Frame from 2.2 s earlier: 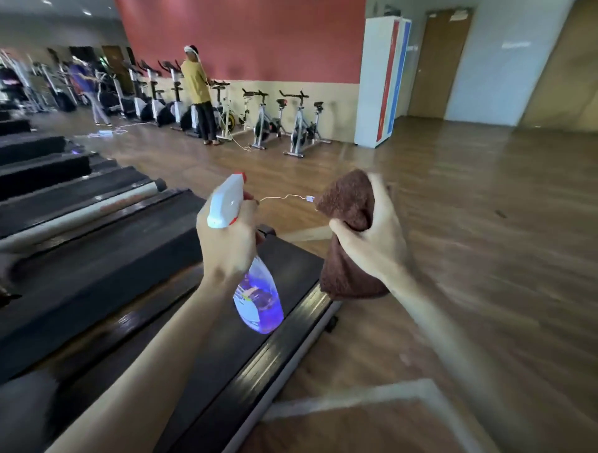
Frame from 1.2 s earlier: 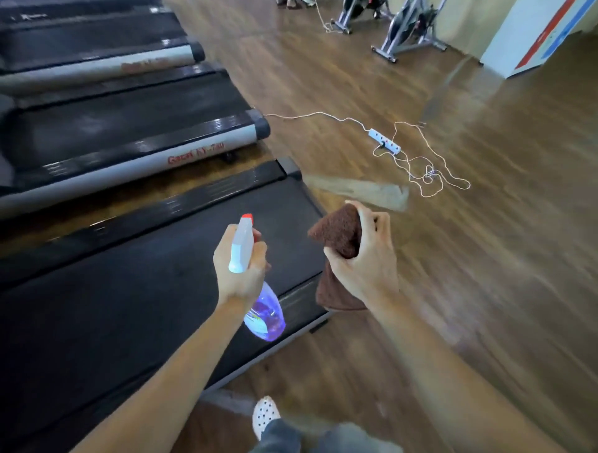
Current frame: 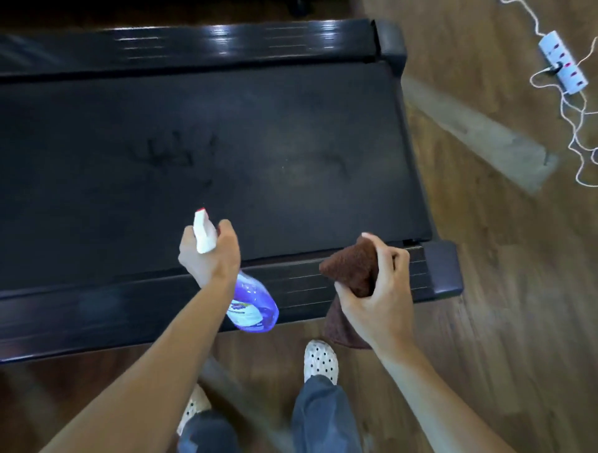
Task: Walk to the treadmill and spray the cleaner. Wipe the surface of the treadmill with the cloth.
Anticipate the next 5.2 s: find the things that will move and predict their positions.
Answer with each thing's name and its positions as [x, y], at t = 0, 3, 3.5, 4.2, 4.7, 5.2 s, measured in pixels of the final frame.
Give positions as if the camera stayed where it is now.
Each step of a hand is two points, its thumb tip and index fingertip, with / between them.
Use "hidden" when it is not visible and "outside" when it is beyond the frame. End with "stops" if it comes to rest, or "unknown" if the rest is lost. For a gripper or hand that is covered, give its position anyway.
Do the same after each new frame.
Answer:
purple spray bottle: [238, 290] outside stops
brown cloth: [353, 290] outside [7, 246] [39, 243] [38, 242] [43, 244]
left hand: [221, 221]/[218, 234] outside outside outside stops
right hand: [335, 281]/[364, 237] outside outside/[17, 204] [14, 250]/[21, 218] [8, 251]/[16, 216] [6, 247]/[12, 216]

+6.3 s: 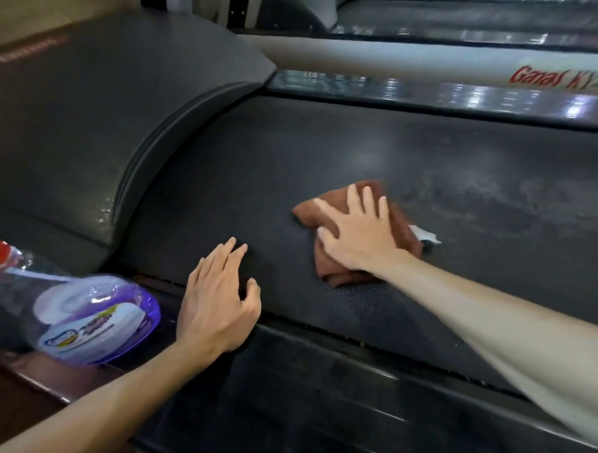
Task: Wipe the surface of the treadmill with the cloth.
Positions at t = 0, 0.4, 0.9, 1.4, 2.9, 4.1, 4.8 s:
brown cloth: [357, 232] [354, 227] [347, 222] [366, 229] [363, 214] [347, 252] [361, 233]
right hand: [319, 229]/[316, 198] [317, 223]/[314, 193] [308, 223]/[309, 190] [324, 227]/[331, 192] [321, 214]/[328, 181] [310, 254]/[301, 219] [323, 234]/[310, 201]

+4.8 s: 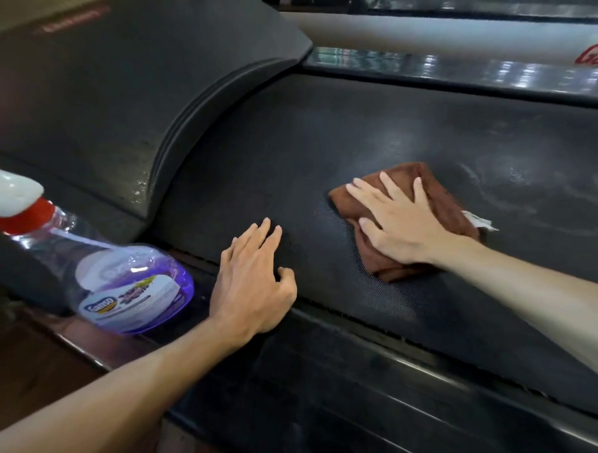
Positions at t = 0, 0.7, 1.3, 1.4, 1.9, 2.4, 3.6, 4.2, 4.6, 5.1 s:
brown cloth: [404, 220] [379, 263] [394, 241] [409, 208] [417, 203] [342, 224] [300, 191] [284, 204] [256, 197] [242, 207]
left hand: [284, 264]/[275, 218] [279, 264]/[269, 216] [282, 262]/[272, 215] [282, 261]/[272, 213] [283, 262]/[273, 215] [284, 261]/[270, 214] [337, 185]/[317, 154] [326, 191]/[296, 158] [294, 183]/[261, 157] [279, 189]/[241, 168]
right hand: [361, 219]/[348, 184] [344, 278]/[305, 251] [354, 250]/[328, 220] [364, 206]/[352, 179] [371, 197]/[363, 171] [331, 182]/[319, 161] [417, 179]/[405, 159] [408, 179]/[400, 158] stops

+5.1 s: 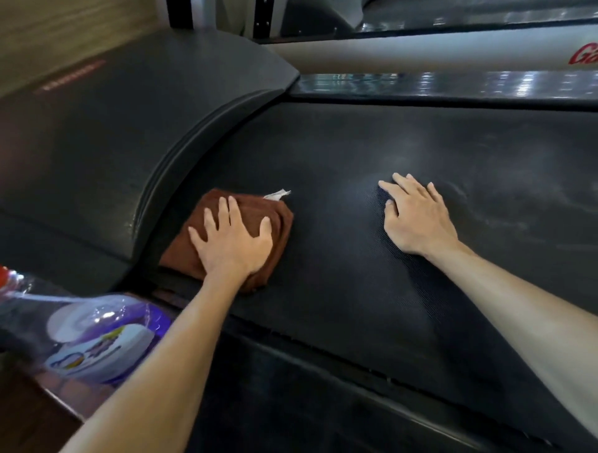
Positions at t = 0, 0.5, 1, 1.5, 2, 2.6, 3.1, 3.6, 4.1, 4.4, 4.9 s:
brown cloth: [229, 239] [212, 244] [218, 254] [191, 250] [231, 263] [247, 242] [257, 235] [270, 228] [286, 245] [289, 245] [433, 231]
left hand: [263, 220]/[225, 201] [243, 222]/[204, 207] [251, 231]/[210, 212] [222, 224]/[178, 215] [269, 237]/[224, 217] [284, 222]/[243, 201] [295, 220]/[260, 193] [307, 217]/[275, 192] [270, 243]/[237, 215] [261, 249]/[233, 219] [416, 230]/[389, 191]
right hand: [391, 200]/[383, 179] [391, 200]/[383, 180] [391, 199]/[384, 178] [391, 200]/[384, 179] [391, 200]/[384, 178] [389, 199]/[383, 178] [390, 200]/[383, 178] [390, 200]/[382, 179] [361, 184]/[356, 158] [274, 228]/[266, 205] [432, 219]/[423, 192]

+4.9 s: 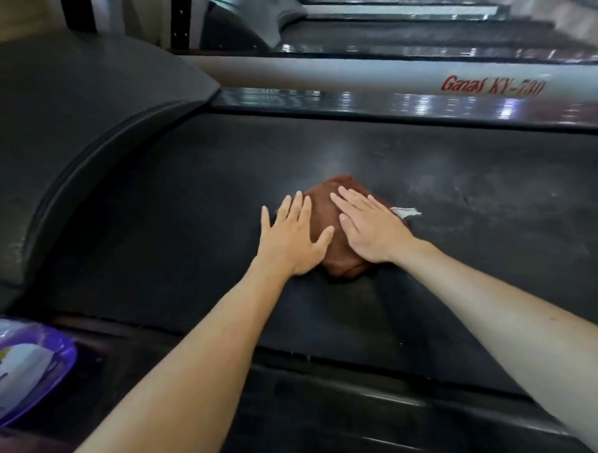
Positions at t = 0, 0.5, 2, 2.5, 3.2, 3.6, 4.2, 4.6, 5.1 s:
brown cloth: [344, 226] [345, 206] [344, 214] [363, 214] [348, 179] [351, 180] [330, 175] [335, 163] [329, 157]
left hand: [329, 226]/[306, 194] [247, 209]/[233, 183] stops
right hand: [342, 216]/[334, 193] [305, 195]/[322, 173] [305, 214]/[308, 184] [320, 203]/[337, 178] [308, 171]/[325, 154] [312, 169]/[335, 153] [292, 175]/[304, 154] [299, 156]/[315, 142] [294, 152]/[310, 138]

